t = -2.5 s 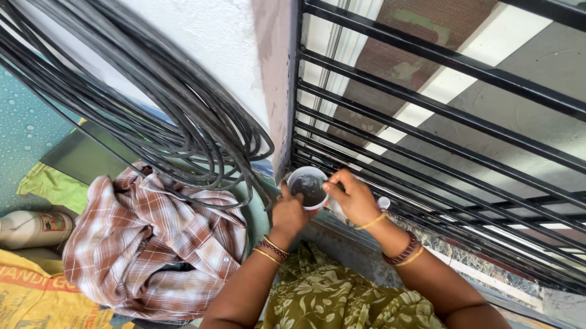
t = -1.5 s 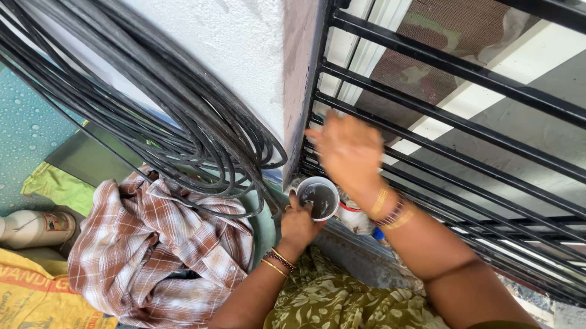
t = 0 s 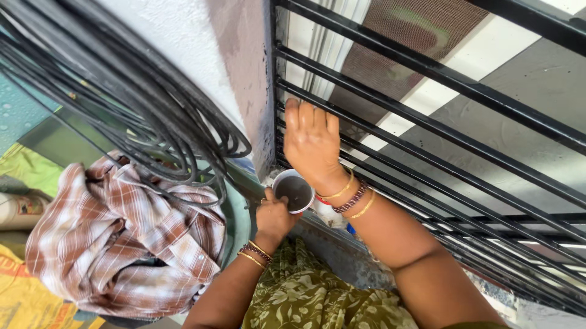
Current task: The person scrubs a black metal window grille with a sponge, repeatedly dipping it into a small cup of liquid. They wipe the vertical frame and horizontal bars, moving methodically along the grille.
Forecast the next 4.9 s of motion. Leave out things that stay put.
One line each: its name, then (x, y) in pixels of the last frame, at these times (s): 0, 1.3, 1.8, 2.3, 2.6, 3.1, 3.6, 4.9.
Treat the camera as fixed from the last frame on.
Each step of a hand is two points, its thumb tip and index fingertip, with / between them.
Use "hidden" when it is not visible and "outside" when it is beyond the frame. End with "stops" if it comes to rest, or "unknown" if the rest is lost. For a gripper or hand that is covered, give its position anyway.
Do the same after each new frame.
small white plastic cup: (293, 191) (294, 189) (294, 193) (294, 192) (294, 194) (293, 189) (292, 190) (289, 180)
right hand: (293, 124)/(293, 99) (306, 108)/(299, 74) (519, 215)/(519, 207) (336, 105)/(352, 75) (297, 82)/(299, 48) (531, 206)/(531, 198) (310, 113)/(309, 87) (288, 191)/(287, 188)

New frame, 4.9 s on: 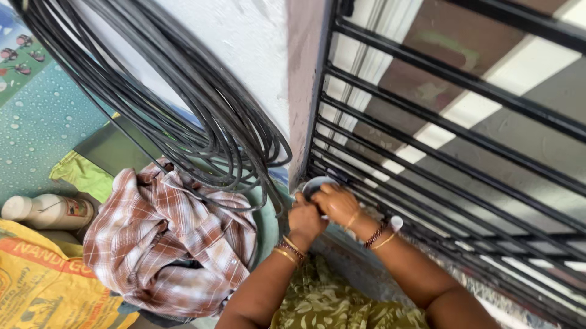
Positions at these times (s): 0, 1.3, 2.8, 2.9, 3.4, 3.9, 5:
small white plastic cup: (320, 192) (322, 198) (321, 204) (321, 205) (321, 203) (324, 202) (321, 206)
green scrubbing sponge: hidden (319, 200) hidden hidden (357, 15) (414, 59) hidden
right hand: (320, 203)/(318, 200) (332, 201)/(328, 192) (549, 157)/outside (445, 124)/(525, 94) (348, 79)/(340, 47) (401, 83)/(394, 70) outside

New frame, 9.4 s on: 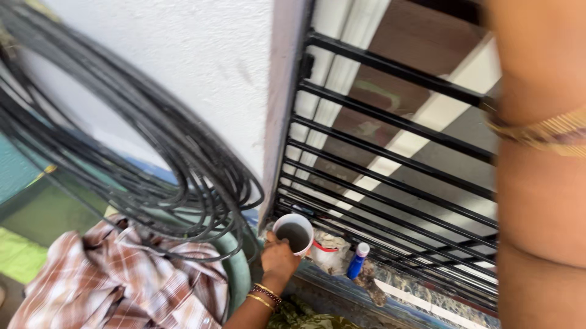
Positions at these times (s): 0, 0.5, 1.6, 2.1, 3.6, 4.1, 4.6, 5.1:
small white plastic cup: (293, 234) (293, 231) (286, 219) (291, 222) (298, 220) stops
green scrubbing sponge: hidden hidden hidden hidden hidden (269, 191) (278, 176) (279, 174)
left hand: (296, 255)/(285, 245) (297, 252)/(284, 242) (297, 247)/(281, 238) (295, 246)/(284, 235) (300, 245)/(281, 224) (301, 235)/(286, 221) (299, 240)/(286, 233) (301, 240)/(281, 225)

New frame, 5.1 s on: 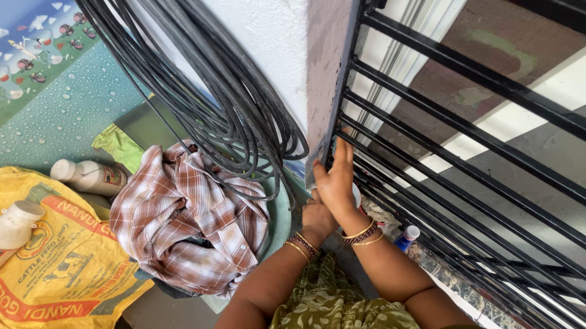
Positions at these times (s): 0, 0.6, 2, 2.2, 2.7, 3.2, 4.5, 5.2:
small white plastic cup: (342, 196) (331, 196) (328, 202) (330, 201) (341, 199) (338, 201) stops
green scrubbing sponge: (335, 140) (335, 136) (333, 170) (335, 159) hidden hidden (404, 207) hidden
left hand: (342, 214)/(327, 194) (339, 219)/(326, 207) (338, 222)/(326, 209) (338, 224)/(325, 210) (339, 215)/(324, 201) (338, 223)/(326, 207) stops
right hand: (319, 160)/(343, 132) (337, 157)/(333, 147) (339, 174)/(338, 161) (341, 161)/(348, 155) (322, 167)/(334, 145) (315, 164)/(330, 141) (404, 218)/(400, 206) (328, 202)/(333, 204)

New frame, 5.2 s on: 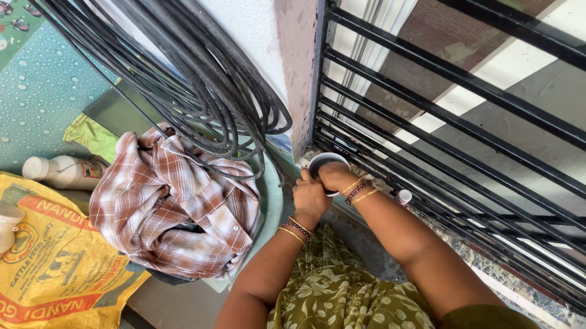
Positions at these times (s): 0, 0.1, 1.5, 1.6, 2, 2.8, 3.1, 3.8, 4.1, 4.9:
green scrubbing sponge: hidden hidden (331, 179) (330, 178) (334, 182) (365, 145) hidden hidden hidden hidden
right hand: (319, 178)/(324, 180) (320, 178)/(324, 179) (332, 181)/(332, 173) (331, 184)/(335, 176) (331, 185)/(336, 176) (359, 158)/(361, 140) (322, 125)/(321, 108) (412, 176)/(417, 167) (351, 145)/(356, 135) (462, 211)/(465, 199)

